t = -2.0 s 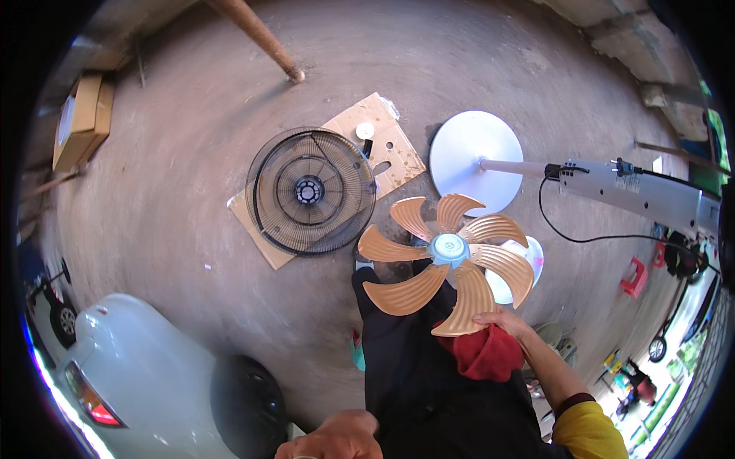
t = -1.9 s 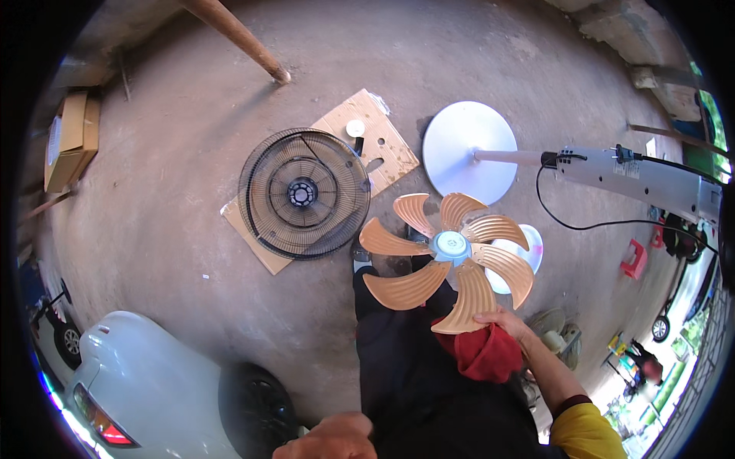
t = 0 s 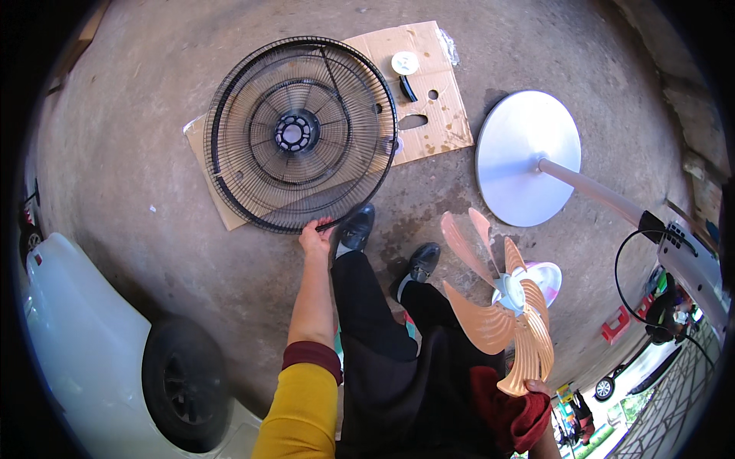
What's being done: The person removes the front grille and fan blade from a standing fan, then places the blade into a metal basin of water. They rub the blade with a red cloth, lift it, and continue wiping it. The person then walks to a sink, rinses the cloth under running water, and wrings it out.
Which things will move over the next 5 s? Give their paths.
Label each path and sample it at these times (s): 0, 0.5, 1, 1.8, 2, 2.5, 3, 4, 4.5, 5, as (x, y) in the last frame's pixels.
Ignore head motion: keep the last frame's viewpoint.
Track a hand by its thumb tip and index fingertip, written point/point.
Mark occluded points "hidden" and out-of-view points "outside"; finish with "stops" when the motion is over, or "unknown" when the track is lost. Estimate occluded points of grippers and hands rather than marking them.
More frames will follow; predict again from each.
orange fan blade: hidden hidden hidden (502, 292) (502, 295) (508, 320) (545, 322) (575, 401) (615, 413) (603, 341)
red cloth: hidden hidden hidden (508, 409) (504, 416) (494, 440) (505, 432) outside outside outside
black plastic rim ring: (303, 135) (304, 135) (304, 136) (281, 120) (280, 107) (376, 130) (374, 170) (361, 103) (443, 212) (508, 300)
left hand: (312, 219)/(315, 218) (298, 229)/(311, 224) (286, 232)/(301, 221) (282, 219)/(271, 217) (278, 219)/(267, 217) (311, 225)/(300, 214) (303, 274)/(294, 263) (239, 343)/(233, 319) (293, 395)/(293, 374) (353, 368)/(357, 354)

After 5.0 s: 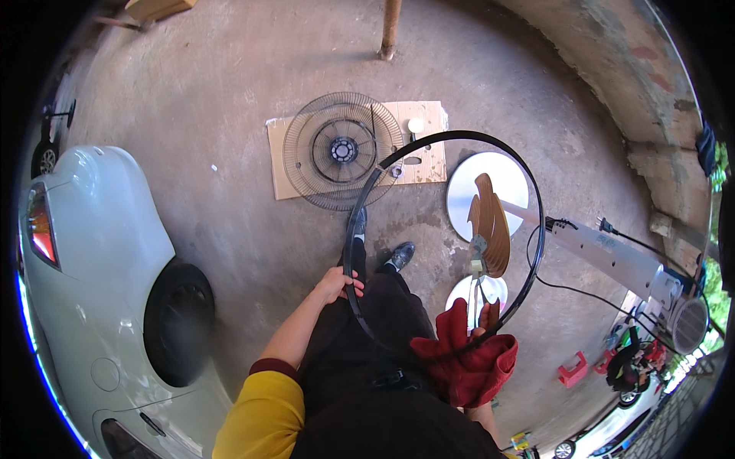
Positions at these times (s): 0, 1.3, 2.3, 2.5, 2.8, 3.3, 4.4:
orange fan blade: (482, 243) (463, 178) (450, 170) (449, 162) (449, 161) (458, 171) (472, 174)
red cloth: (469, 361) (487, 308) (469, 282) (465, 275) (464, 269) (466, 255) (483, 270)
black plastic rim ring: (444, 247) (468, 225) (459, 219) (462, 229) (460, 227) (392, 197) (424, 201)
left hand: (351, 280)/(355, 274) (387, 263)/(384, 243) (386, 250)/(387, 230) (387, 242)/(388, 230) (389, 232)/(391, 226) (336, 207)/(336, 208) (326, 200)/(321, 192)
right hand: (498, 329)/(484, 309) (507, 262)/(499, 235) (500, 216)/(482, 210) (499, 216)/(477, 208) (503, 214)/(482, 195) (509, 203)/(486, 195) (513, 234)/(498, 217)

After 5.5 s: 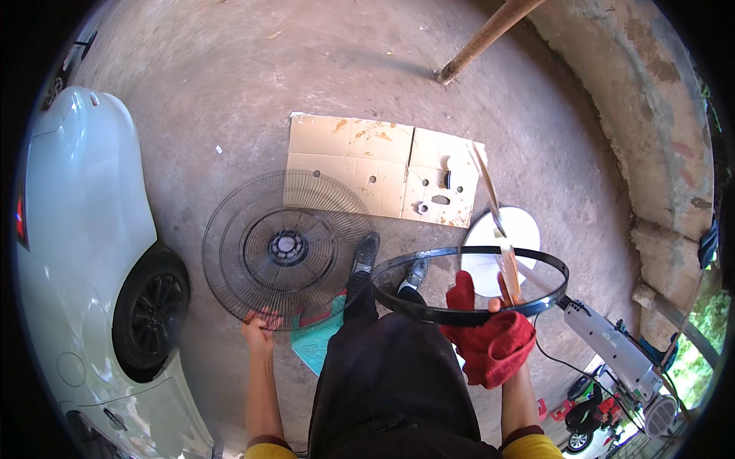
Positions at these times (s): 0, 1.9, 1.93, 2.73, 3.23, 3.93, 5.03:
orange fan blade: (501, 235) (473, 206) (473, 206) (484, 206) (477, 233) (441, 356) (412, 377)
red cloth: (491, 341) (435, 236) (436, 235) (442, 263) (462, 321) (428, 425) (396, 429)
black wire fan grille: (287, 248) (278, 290) (279, 289) (293, 293) (290, 301) (280, 242) (292, 237)
black plastic rim ring: (470, 283) (378, 181) (378, 180) (372, 163) stops
left hand: (263, 324)/(256, 305) (274, 363)/(268, 355) (274, 363)/(268, 355) (274, 362)/(269, 351) (264, 364)/(261, 353) (225, 295)/(230, 287) (226, 293)/(235, 280)
right hand: (521, 298)/(496, 296) (453, 214)/(446, 209) (455, 213)/(448, 207) (463, 239)/(460, 242) (470, 293)/(471, 297) (429, 402)/(427, 405) (396, 410)/(395, 412)

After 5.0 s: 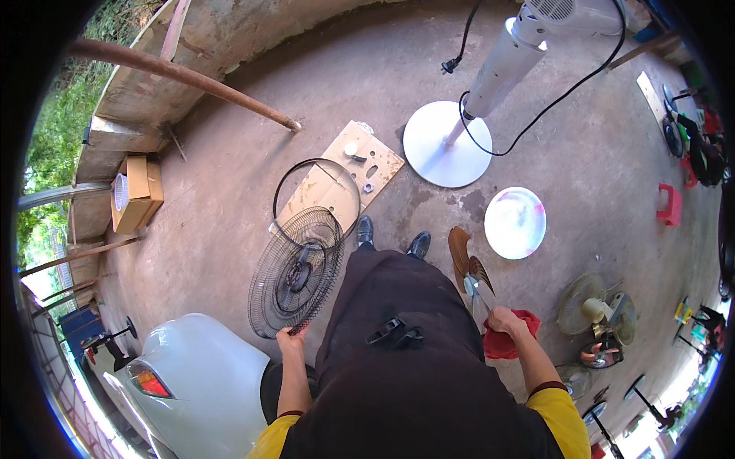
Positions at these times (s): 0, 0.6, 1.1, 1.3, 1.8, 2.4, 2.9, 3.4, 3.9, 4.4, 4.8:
orange fan blade: (472, 283) (472, 294) (459, 287) (437, 264) (359, 215) (343, 206) (343, 207) (347, 208) (347, 210) (403, 254) (462, 303)
red cloth: (508, 336) (495, 355) (495, 344) (489, 319) (419, 245) (394, 222) (391, 220) (391, 225) (397, 231) (448, 308) (454, 363)
black wire fan grille: (297, 273) (296, 256) (288, 252) (293, 263) (300, 311) (322, 341) (319, 333) (316, 327) (309, 326) (289, 287) (342, 242)
left hand: (287, 326)/(292, 318) (275, 306)/(283, 303) (268, 303)/(274, 298) (271, 310)/(278, 305) (293, 360)/(295, 357) (319, 389)/(323, 383) (315, 383)/(319, 378) (312, 378)/(315, 374) (300, 372)/(305, 368) (269, 325)/(273, 320) (293, 272)/(295, 271)
right hand: (487, 320)/(493, 323) (481, 334)/(483, 340) (477, 326)/(480, 331) (469, 306)/(472, 311) (398, 235)/(406, 238) (373, 220)/(379, 218) (371, 220)/(376, 219) (370, 222)/(376, 221) (377, 232)/(382, 231) (421, 298)/(425, 299) (456, 340)/(455, 341)

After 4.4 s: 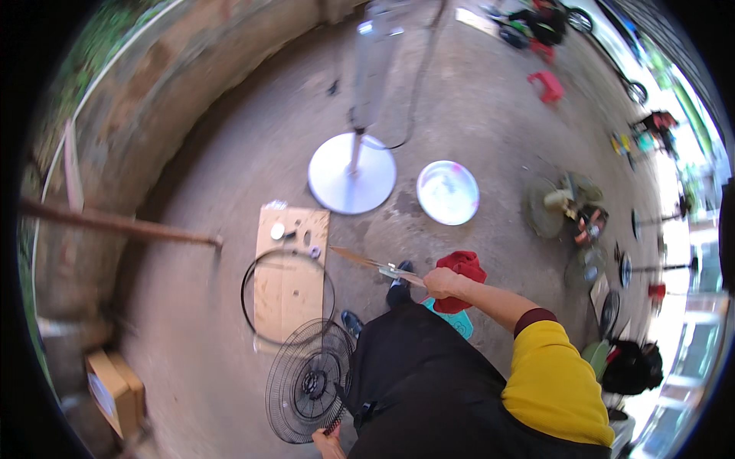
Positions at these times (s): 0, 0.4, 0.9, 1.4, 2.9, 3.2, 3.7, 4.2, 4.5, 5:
orange fan blade: (388, 271) (463, 270) (511, 291) (530, 307) (593, 210) (593, 189) (597, 172) (609, 147) (626, 145) (650, 149)
red cloth: (458, 280) (499, 318) (511, 356) (520, 382) (612, 250) (611, 224) (611, 195) (618, 156) (630, 148) (646, 147)
black wire fan grille: (312, 382) (328, 308) (439, 239) (484, 219) (513, 128) (529, 111) (556, 87) (591, 101) (608, 120) (626, 137)
left hand: (323, 427)/(322, 421) (307, 363)/(307, 362) (387, 269)/(388, 267) (436, 216)/(436, 209) (501, 121)/(499, 122) (518, 98)/(517, 99) (550, 71)/(547, 71) (583, 85)/(581, 84) (600, 104)/(599, 104) (621, 123)/(620, 122)
right hand: (432, 290)/(435, 290) (484, 300)/(485, 303) (510, 334)/(508, 339) (525, 357)/(520, 363) (607, 235)/(605, 242) (606, 212)/(605, 218) (605, 183)/(604, 189) (616, 153)/(613, 157) (630, 148)/(628, 150) (650, 153)/(649, 153)

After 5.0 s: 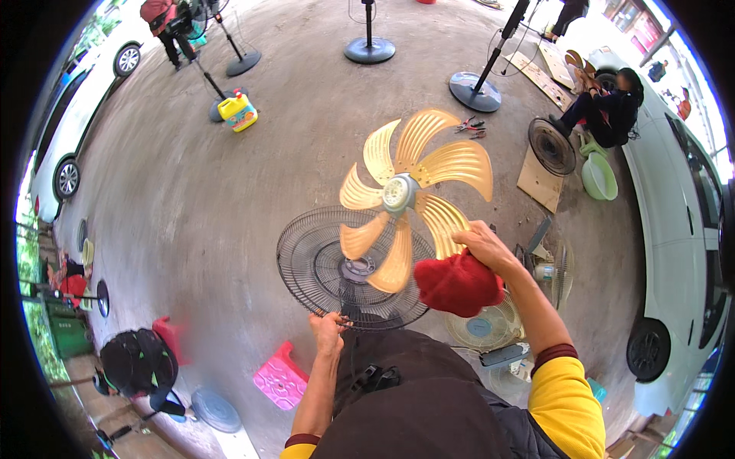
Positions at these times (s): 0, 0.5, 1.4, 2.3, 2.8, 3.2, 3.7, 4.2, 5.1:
orange fan blade: (400, 193) (381, 132) (410, 30) outside outside outside outside outside outside
red cloth: (458, 283) (374, 191) (401, 53) (446, 7) outside outside outside outside outside
black wire fan grille: (357, 269) (339, 161) (390, 60) (430, 13) (438, 7) (426, 1) (390, 2) outside outside
left hand: (337, 316)/(328, 310) (315, 204)/(314, 196) (361, 70)/(360, 69) (423, 19)/(423, 18) (434, 12)/(433, 11) (421, 4)/(421, 5) (389, 1)/(390, 5) outside outside
right hand: (456, 236)/(460, 248) (400, 160)/(398, 173) (416, 43)/(413, 50) (458, 3)/(455, 6) outside outside outside outside outside

